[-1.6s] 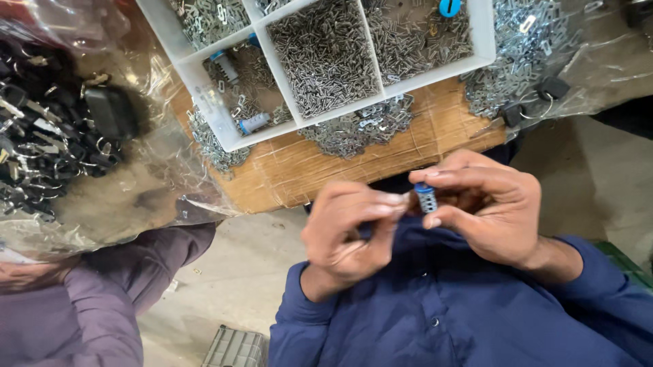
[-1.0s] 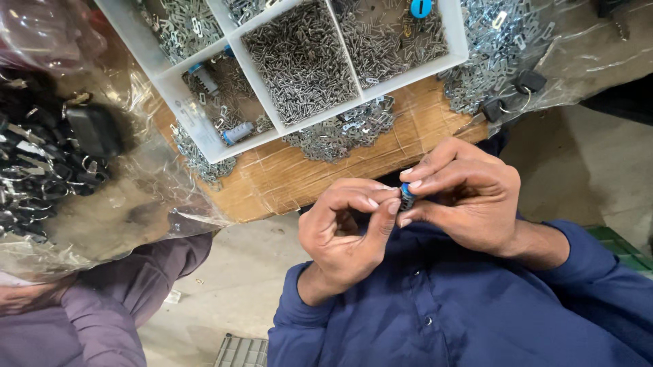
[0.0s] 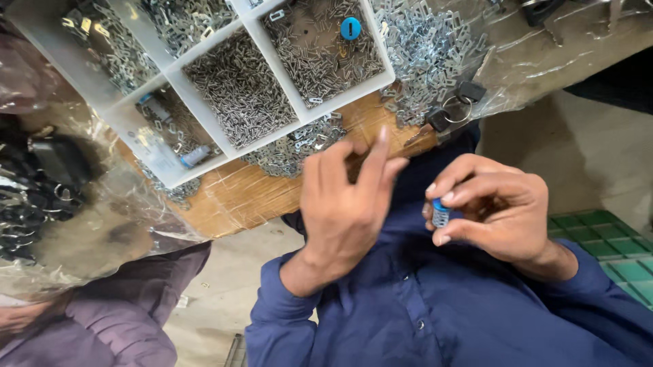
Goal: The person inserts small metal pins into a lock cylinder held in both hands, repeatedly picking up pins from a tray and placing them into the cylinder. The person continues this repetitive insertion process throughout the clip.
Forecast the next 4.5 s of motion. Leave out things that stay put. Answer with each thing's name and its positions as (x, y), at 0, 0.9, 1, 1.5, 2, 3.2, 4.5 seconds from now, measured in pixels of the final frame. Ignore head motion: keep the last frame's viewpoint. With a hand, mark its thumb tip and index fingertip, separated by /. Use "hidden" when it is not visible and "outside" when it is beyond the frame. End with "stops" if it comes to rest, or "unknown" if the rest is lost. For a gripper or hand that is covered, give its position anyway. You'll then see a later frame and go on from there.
blue-capped metal lock cylinder: (441, 213) (370, 219) (369, 219) (369, 213) (375, 230) (354, 245) (363, 229)
left hand: (392, 167)/(385, 138) (319, 227)/(310, 230) (334, 229)/(324, 230) (358, 230)/(357, 225) (316, 210)/(306, 197) (246, 217)/(191, 200) (349, 252)/(360, 237)
right hand: (442, 227)/(448, 200) (377, 232)/(369, 208) (376, 232)/(368, 206) (380, 230)/(372, 207) (378, 243)/(369, 219) (362, 252)/(346, 232) (375, 245)/(363, 223)

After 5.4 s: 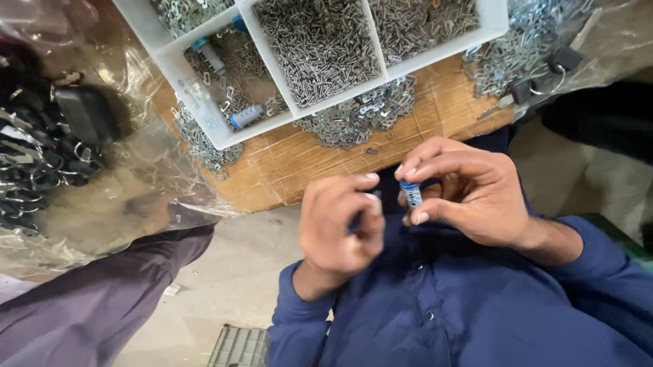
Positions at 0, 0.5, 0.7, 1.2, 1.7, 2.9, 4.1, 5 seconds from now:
blue-capped metal lock cylinder: (412, 193) (413, 196) (412, 197) (376, 242) (381, 216) (380, 207) outside (373, 196)
black-headed keys on a ring: (546, 77) (546, 77) (546, 77) (546, 77) (546, 77) (546, 77) (547, 80) (315, 227)
left hand: (366, 205)/(363, 204) (390, 207)/(387, 203) (396, 219)/(408, 207) (371, 247)/(350, 226) (276, 189)/(230, 165) (364, 222)/(362, 223) (525, 118)/(520, 103) (332, 217)/(316, 219)
right hand: (418, 209)/(412, 179) (419, 209)/(414, 179) (417, 209)/(413, 184) (389, 250)/(375, 227) (389, 231)/(377, 201) (386, 223)/(378, 195) outside (382, 193)/(377, 186)

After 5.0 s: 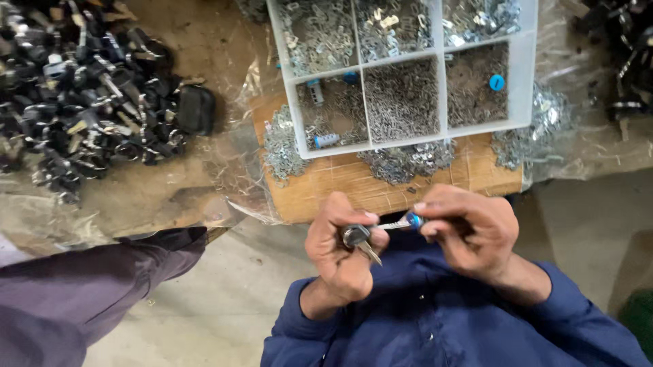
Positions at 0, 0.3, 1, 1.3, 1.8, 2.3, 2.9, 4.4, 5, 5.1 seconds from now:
black-headed keys on a ring: (360, 238) (415, 294) hidden hidden hidden hidden hidden hidden hidden hidden
blue-capped metal lock cylinder: hidden hidden (401, 117) (473, 40) (441, 60) (438, 59) (445, 57) (441, 68) stops
left hand: (379, 231)/(368, 227) (433, 280)/(444, 276) (389, 130)/(375, 116) (415, 93)/(408, 84) (419, 69)/(418, 54) (422, 71)/(417, 55) (424, 73)/(419, 64) (426, 74)/(421, 69) (415, 78)/(414, 62) (414, 88)/(414, 72)
right hand: (424, 219)/(422, 211) (439, 275)/(444, 254) (418, 106)/(401, 80) (487, 37)/(472, 8) (448, 77)/(445, 39) (443, 78)/(449, 32) (444, 78)/(454, 36) (444, 84)/(452, 47) (443, 80)/(447, 42) (443, 83)/(447, 42)

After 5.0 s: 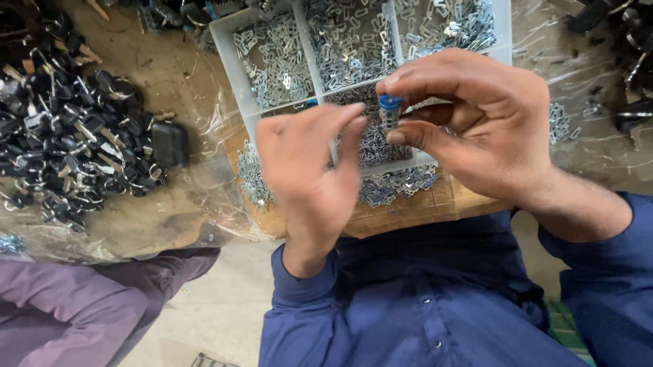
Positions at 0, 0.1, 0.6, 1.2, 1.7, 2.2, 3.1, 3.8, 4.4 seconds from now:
blue-capped metal lock cylinder: (389, 112) (386, 113) (394, 116) (389, 115) (393, 112) (392, 106) (386, 116) (396, 96) (396, 91)
left hand: (368, 123)/(361, 110) (371, 130)/(366, 117) (370, 126)/(363, 120) (373, 128)/(364, 118) (376, 125)/(366, 120) (377, 131)/(373, 114) (370, 127)/(354, 125) (376, 112)/(365, 102) (377, 116)/(373, 103)
right hand: (396, 127)/(392, 92) (396, 130)/(392, 91) (398, 132)/(399, 99) (401, 129)/(396, 98) (401, 126)/(399, 86) (396, 119)/(398, 85) (387, 125)/(396, 102) (397, 113)/(401, 79) (398, 109)/(404, 71)

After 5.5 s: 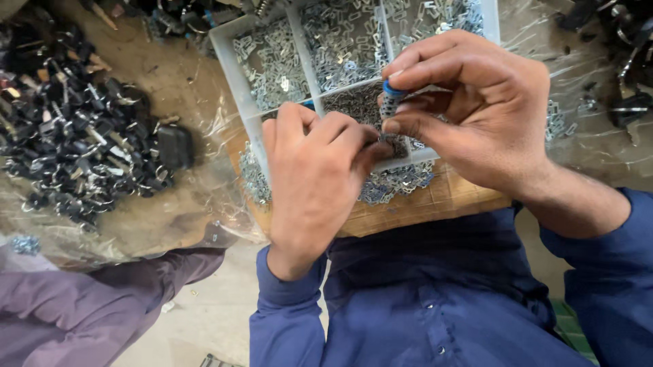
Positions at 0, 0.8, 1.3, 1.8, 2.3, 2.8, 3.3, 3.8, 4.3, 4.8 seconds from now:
blue-capped metal lock cylinder: (391, 101) (378, 118) (381, 112) (385, 104) (386, 108) (392, 98) (389, 102) (386, 113) (384, 113) (377, 116)
left hand: (380, 145)/(366, 133) (365, 129)/(346, 135) (357, 122)/(350, 110) (367, 115)/(361, 107) (367, 120)/(356, 110) (382, 118)/(375, 106) (368, 117)/(360, 116) (367, 123)/(352, 124) (365, 127)/(353, 126) (363, 131)/(347, 131)
right hand: (391, 113)/(396, 80) (386, 127)/(387, 108) (385, 125)/(386, 98) (389, 119)/(392, 84) (391, 122)/(393, 89) (394, 111)/(399, 77) (395, 120)/(398, 85) (389, 126)/(395, 100) (385, 126)/(391, 99) (383, 127)/(385, 105)

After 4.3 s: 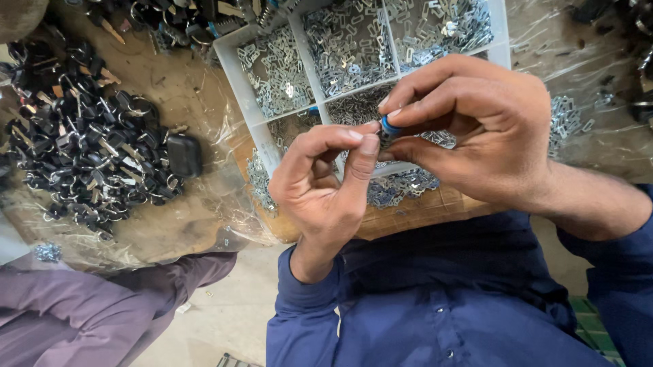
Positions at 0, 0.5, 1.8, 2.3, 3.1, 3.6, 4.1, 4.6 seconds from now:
blue-capped metal lock cylinder: (389, 129) (381, 133) (388, 111) (388, 132) (387, 113) (384, 126) (386, 137) (388, 133)
left hand: (368, 142)/(356, 142) (366, 146)/(349, 146) (369, 124)/(362, 121) (383, 140)/(372, 133) (368, 134)/(360, 127) (365, 142)/(349, 139) (377, 118)/(342, 129) (368, 139)/(336, 150)
right hand: (389, 142)/(396, 116) (388, 144)/(389, 123) (393, 125)/(394, 92) (390, 137)/(398, 127) (394, 128)/(393, 95) (390, 136)/(391, 110) (387, 145)/(398, 125) (389, 143)/(400, 117)

